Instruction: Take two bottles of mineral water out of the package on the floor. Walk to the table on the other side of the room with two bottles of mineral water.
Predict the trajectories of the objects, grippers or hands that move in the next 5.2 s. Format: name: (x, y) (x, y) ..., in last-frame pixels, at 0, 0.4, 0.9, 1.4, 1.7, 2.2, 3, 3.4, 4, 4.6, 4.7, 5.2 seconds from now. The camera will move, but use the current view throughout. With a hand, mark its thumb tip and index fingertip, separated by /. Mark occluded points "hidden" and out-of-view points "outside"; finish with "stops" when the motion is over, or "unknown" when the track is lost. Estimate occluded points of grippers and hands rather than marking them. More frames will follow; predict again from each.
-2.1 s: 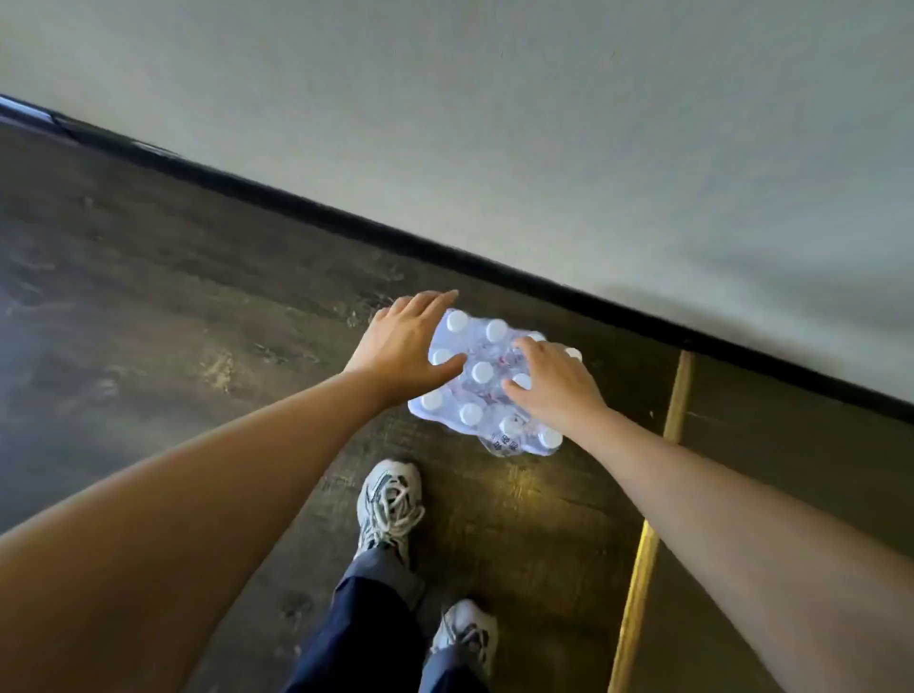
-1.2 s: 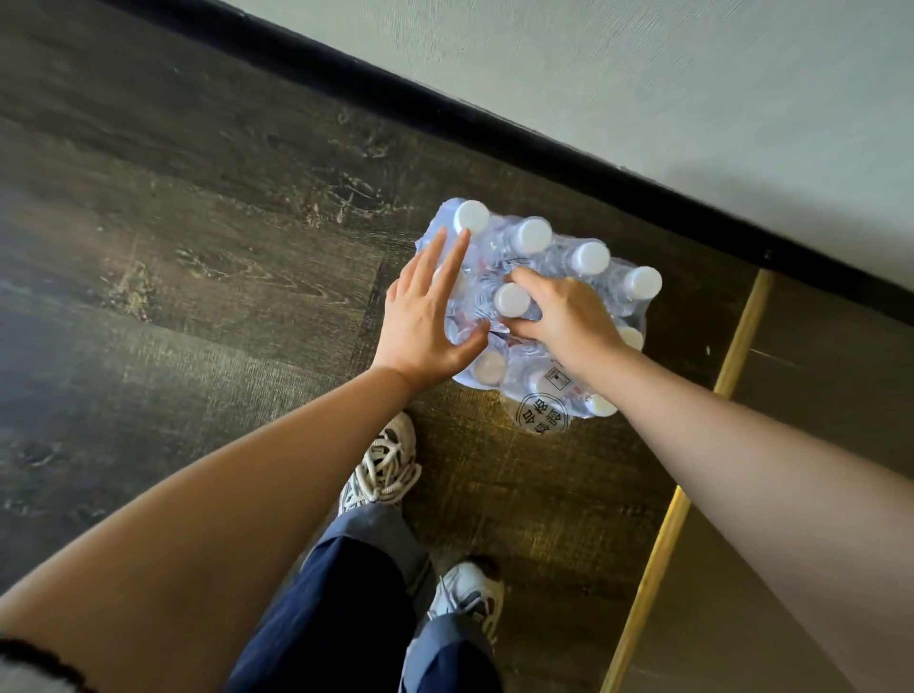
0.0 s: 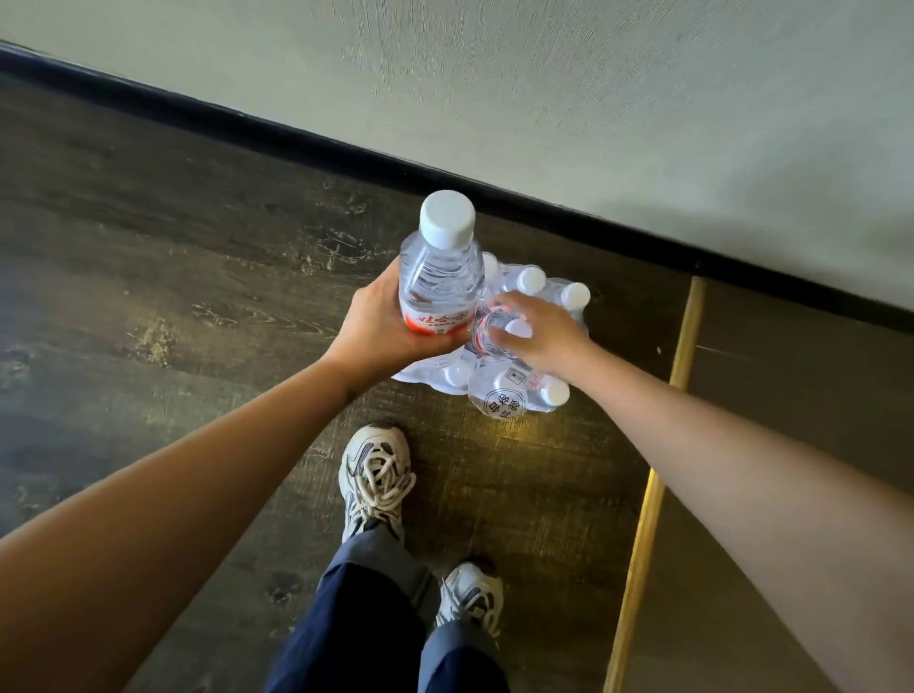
clear water bottle with white cap and red label: (440, 290) (448, 283) (526, 299) (538, 288) (527, 276) (280, 150) hidden hidden hidden hidden hidden hidden
clear water bottle with white cap and red label: (503, 332) (502, 331) (629, 316) (599, 331) (582, 322) (579, 173) hidden hidden hidden hidden hidden hidden
left hand: (471, 336)/(443, 275) (477, 333)/(449, 273) (548, 357)/(521, 276) (564, 344)/(534, 278) (556, 329)/(527, 272) (433, 269)/(337, 107) unknown
right hand: (483, 333)/(488, 304) (512, 335)/(511, 304) (640, 335)/(650, 295) (567, 361)/(612, 299) (549, 357)/(582, 297) (449, 340)/(491, 175) unknown

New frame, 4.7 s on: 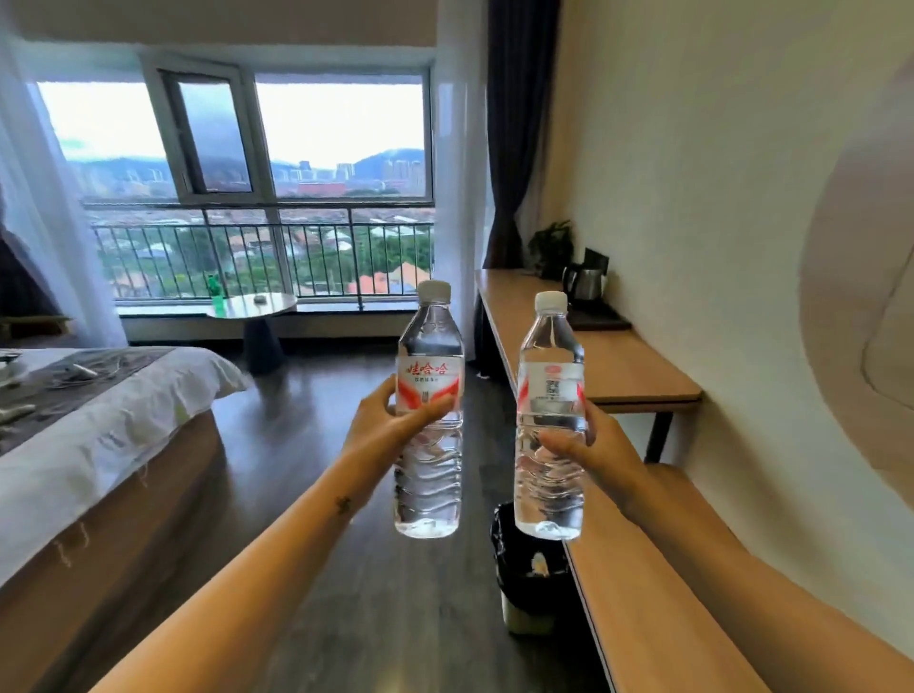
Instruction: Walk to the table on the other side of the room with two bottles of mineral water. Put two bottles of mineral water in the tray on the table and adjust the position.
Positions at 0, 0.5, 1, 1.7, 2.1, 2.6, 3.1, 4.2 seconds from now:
clear water bottle with white cap and red label: (430, 410) (370, 279) (431, 241) (547, 241) (595, 268) (612, 295) (614, 292) (604, 282)
clear water bottle with white cap and red label: (550, 417) (434, 280) (469, 245) (563, 246) (601, 273) (620, 306) (625, 307) (609, 286)
left hand: (452, 405)/(435, 383) (380, 267)/(374, 271) (435, 233)/(437, 238) (546, 241)/(554, 240) (591, 269)/(601, 267) (606, 296)/(620, 295) (608, 299)/(620, 286) (615, 274)/(621, 273)
right hand: (536, 440)/(539, 400) (426, 286)/(428, 277) (463, 248)/(467, 243) (555, 249)/(564, 245) (589, 274)/(608, 275) (605, 309)/(628, 305) (607, 309)/(632, 308) (624, 277)/(623, 276)

